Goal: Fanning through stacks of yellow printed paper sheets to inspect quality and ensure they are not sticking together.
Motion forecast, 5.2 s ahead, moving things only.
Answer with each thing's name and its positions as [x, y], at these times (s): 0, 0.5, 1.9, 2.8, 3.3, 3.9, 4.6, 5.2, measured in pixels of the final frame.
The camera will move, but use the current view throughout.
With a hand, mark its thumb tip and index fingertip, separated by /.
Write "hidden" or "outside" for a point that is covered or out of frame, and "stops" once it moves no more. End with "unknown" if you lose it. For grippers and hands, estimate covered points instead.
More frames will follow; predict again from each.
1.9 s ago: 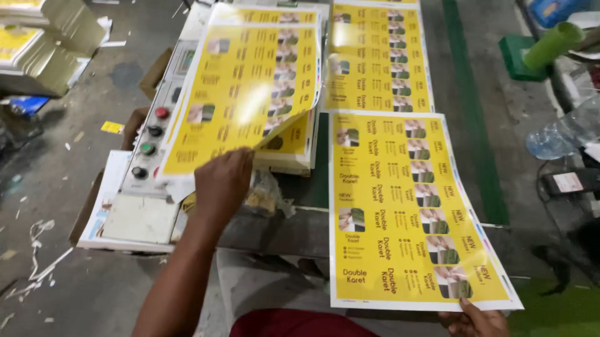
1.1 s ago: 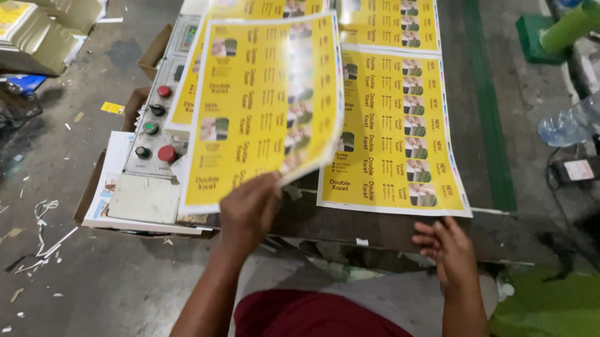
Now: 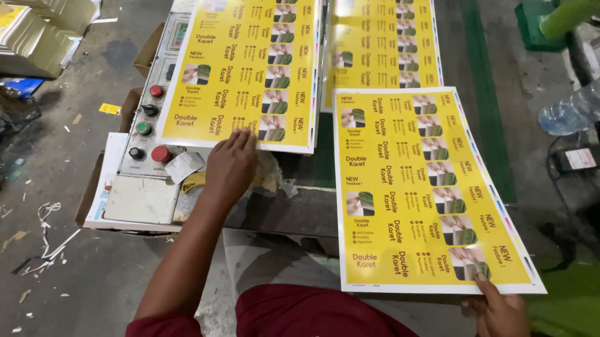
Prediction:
yellow printed sheet: [420, 185] [402, 180] [377, 41] [377, 41] [377, 41] [377, 41] [377, 41] hidden
yellow printed sheet: [246, 66] [258, 91] [400, 168] [383, 160] [384, 130] [386, 92] stops
yellow printed sheet: hidden hidden [242, 62] [248, 88] [254, 98] [338, 152] [405, 203] [387, 151]
yellow printed sheet: hidden hidden hidden hidden [175, 96] [175, 96] [243, 94] [255, 110]
left hand: [255, 152]/[251, 133] [255, 167]/[253, 157] [269, 157]/[242, 121] [249, 166]/[247, 159] [262, 172]/[263, 169] [353, 243]/[353, 223] [248, 167]/[245, 165] [258, 169]/[258, 165]
right hand: [482, 280]/[487, 268] [457, 280]/[459, 273] [451, 272]/[445, 258] [423, 257]/[418, 255] [418, 209]/[417, 201] [398, 233]/[397, 216] [461, 290]/[475, 269] [425, 230]/[430, 219]

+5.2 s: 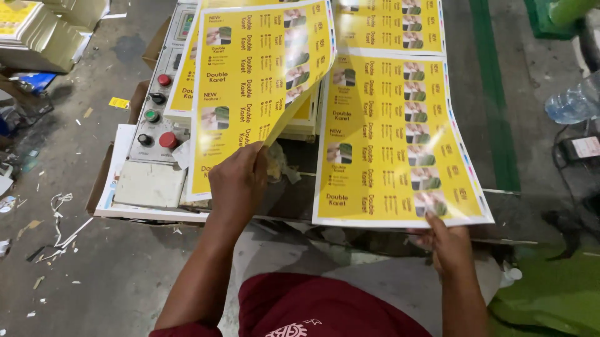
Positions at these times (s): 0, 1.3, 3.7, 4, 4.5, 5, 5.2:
yellow printed sheet: [392, 136] [389, 30] hidden hidden hidden hidden hidden
yellow printed sheet: [261, 89] [418, 179] [371, 25] stops
yellow printed sheet: [186, 75] [186, 75] [406, 182] [405, 163] [382, 127] [397, 7] [397, 7]
yellow printed sheet: hidden hidden [245, 54] [252, 70] [253, 82] [314, 121] [361, 134]
left hand: [263, 149]/[263, 145] [262, 145]/[253, 119] [258, 138]/[260, 124] [247, 142]/[248, 128] [255, 156]/[255, 144] [339, 218]/[347, 196] [379, 246]/[382, 221]
right hand: [429, 215]/[435, 206] [482, 272]/[478, 266] [472, 275]/[473, 257] [461, 277]/[457, 269] [426, 227]/[422, 225] [388, 242]/[383, 222] [394, 230]/[386, 221]

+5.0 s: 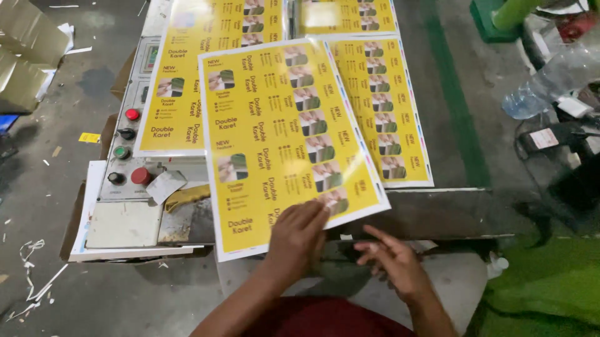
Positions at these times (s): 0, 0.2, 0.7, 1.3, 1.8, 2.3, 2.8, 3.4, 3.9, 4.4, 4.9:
yellow printed sheet: [283, 145] [329, 153] [397, 179] [375, 171] [359, 135] [343, 60] [343, 60] [343, 60] [343, 60] [343, 60] hidden
yellow printed sheet: [192, 66] [192, 66] [192, 66] [232, 99] [229, 113] [322, 164] [393, 173] [386, 180] [356, 149] [352, 52] [352, 52]
yellow printed sheet: hidden hidden hidden [158, 95] [158, 95] [158, 95] [158, 95] [225, 104] [223, 118] [301, 152] [382, 167]
left hand: [323, 231]/[328, 209] [364, 254]/[365, 229] [262, 167]/[235, 137] [239, 175]/[240, 165] [248, 175]/[249, 166] [379, 257]/[376, 227] [266, 163]/[244, 134] [243, 160]/[240, 156] [242, 173]/[247, 171] [360, 257]/[356, 240] [271, 167]/[245, 134]
right hand: [374, 248]/[367, 229] [378, 235]/[370, 227] [453, 264]/[457, 252] [436, 266]/[441, 251] [417, 214]/[414, 207] [388, 238]/[380, 228] [451, 253]/[448, 252] [453, 274]/[448, 270] [404, 223]/[403, 213] [370, 255]/[361, 239] [446, 255]/[442, 248]

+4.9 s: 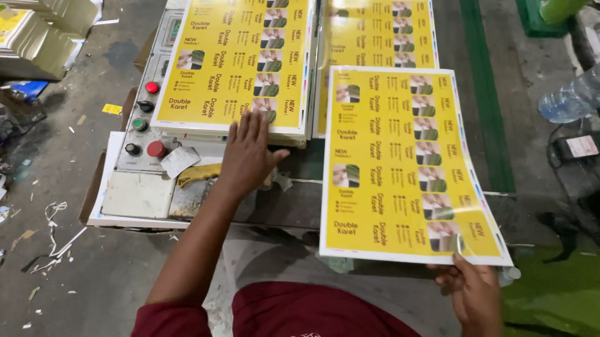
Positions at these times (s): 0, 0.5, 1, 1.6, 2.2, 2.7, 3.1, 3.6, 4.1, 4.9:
yellow printed sheet: [401, 161] [405, 173] [388, 161] [389, 44] [389, 44] [389, 44] [389, 44] [389, 44] [389, 44] hidden
yellow printed sheet: [238, 58] [242, 65] [253, 81] [309, 131] [392, 175] [415, 181] [392, 168] [389, 45] stops
yellow printed sheet: hidden hidden [231, 54] [231, 54] [231, 54] [256, 69] [264, 94] [270, 118] [367, 158] [407, 181]
yellow printed sheet: hidden hidden hidden hidden hidden hidden [180, 75] [180, 75] [180, 75] [246, 69]
left hand: [286, 151]/[261, 115] [258, 128]/[257, 127] [262, 158]/[260, 152] [340, 222]/[343, 209] [278, 136]/[268, 113] [252, 127]/[252, 125] [270, 160]/[270, 153] [299, 193]/[301, 184] [362, 232]/[357, 220] [257, 125]/[255, 121]
right hand: [458, 258]/[454, 250] [465, 275]/[456, 270] [442, 264]/[432, 261] [390, 250]/[381, 233] [459, 261]/[455, 255] [461, 282]/[453, 275] [434, 270]/[423, 270] [425, 238]/[424, 221] [416, 246]/[410, 236] [469, 289]/[464, 277]

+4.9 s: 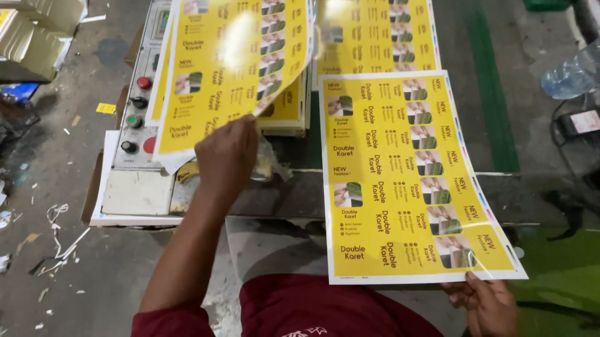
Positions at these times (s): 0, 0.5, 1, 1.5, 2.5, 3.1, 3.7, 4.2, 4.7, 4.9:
yellow printed sheet: [405, 173] [387, 160] [373, 25] [373, 25] [373, 25] [373, 25] [373, 25] hidden hidden hidden
yellow printed sheet: [234, 67] [245, 87] [258, 110] [356, 152] [400, 173] [382, 123] [391, 23] stops
yellow printed sheet: hidden [159, 68] [159, 68] [159, 68] [236, 81] [224, 74] [328, 141] [417, 173] [398, 172] [385, 163]
yellow printed sheet: hidden hidden hidden hidden hidden [280, 114] [280, 114] [248, 78] [243, 88] [233, 90]
left hand: [250, 124]/[247, 121] [251, 150]/[249, 141] [296, 187]/[299, 180] [345, 222]/[344, 203] [266, 149]/[258, 157] [224, 122]/[227, 118] [379, 256]/[377, 223] [266, 171]/[270, 143] [242, 143]/[241, 134] [238, 148]/[236, 136]
right hand: [473, 277]/[467, 265] [449, 252]/[444, 242] [426, 235]/[420, 217] [414, 235]/[411, 218] [465, 273]/[462, 263] [429, 197]/[425, 196] [384, 228]/[374, 215] [480, 264]/[478, 252] [468, 272]/[464, 262] [452, 262]/[451, 250]

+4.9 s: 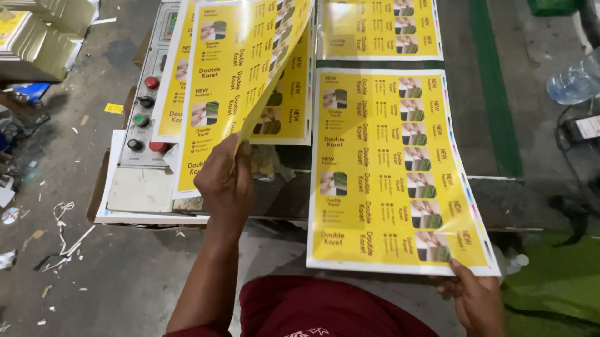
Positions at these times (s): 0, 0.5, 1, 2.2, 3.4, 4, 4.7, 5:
yellow printed sheet: [389, 164] [388, 120] [388, 120] [388, 120] [388, 120] hidden hidden hidden
yellow printed sheet: [239, 89] [253, 96] [357, 146] [405, 174] [374, 30] stops
yellow printed sheet: [286, 103] [286, 103] [286, 103] [241, 87] [341, 147] [421, 179] [383, 144] [378, 112]
yellow printed sheet: hidden hidden hidden hidden [213, 96] [235, 72] [228, 69] [219, 73]
left hand: [244, 146]/[241, 134] [269, 175]/[277, 155] [378, 254]/[377, 220] [267, 168]/[265, 150] [345, 216]/[345, 201] [245, 132]/[243, 126] [229, 133]/[228, 126] [237, 145]/[238, 134]
right hand: [457, 265]/[456, 253] [450, 235]/[451, 219] [409, 237]/[401, 225] [464, 275]/[459, 264] [422, 229]/[416, 218] [499, 280]/[495, 269] [447, 233]/[444, 231] [444, 215]/[444, 200]

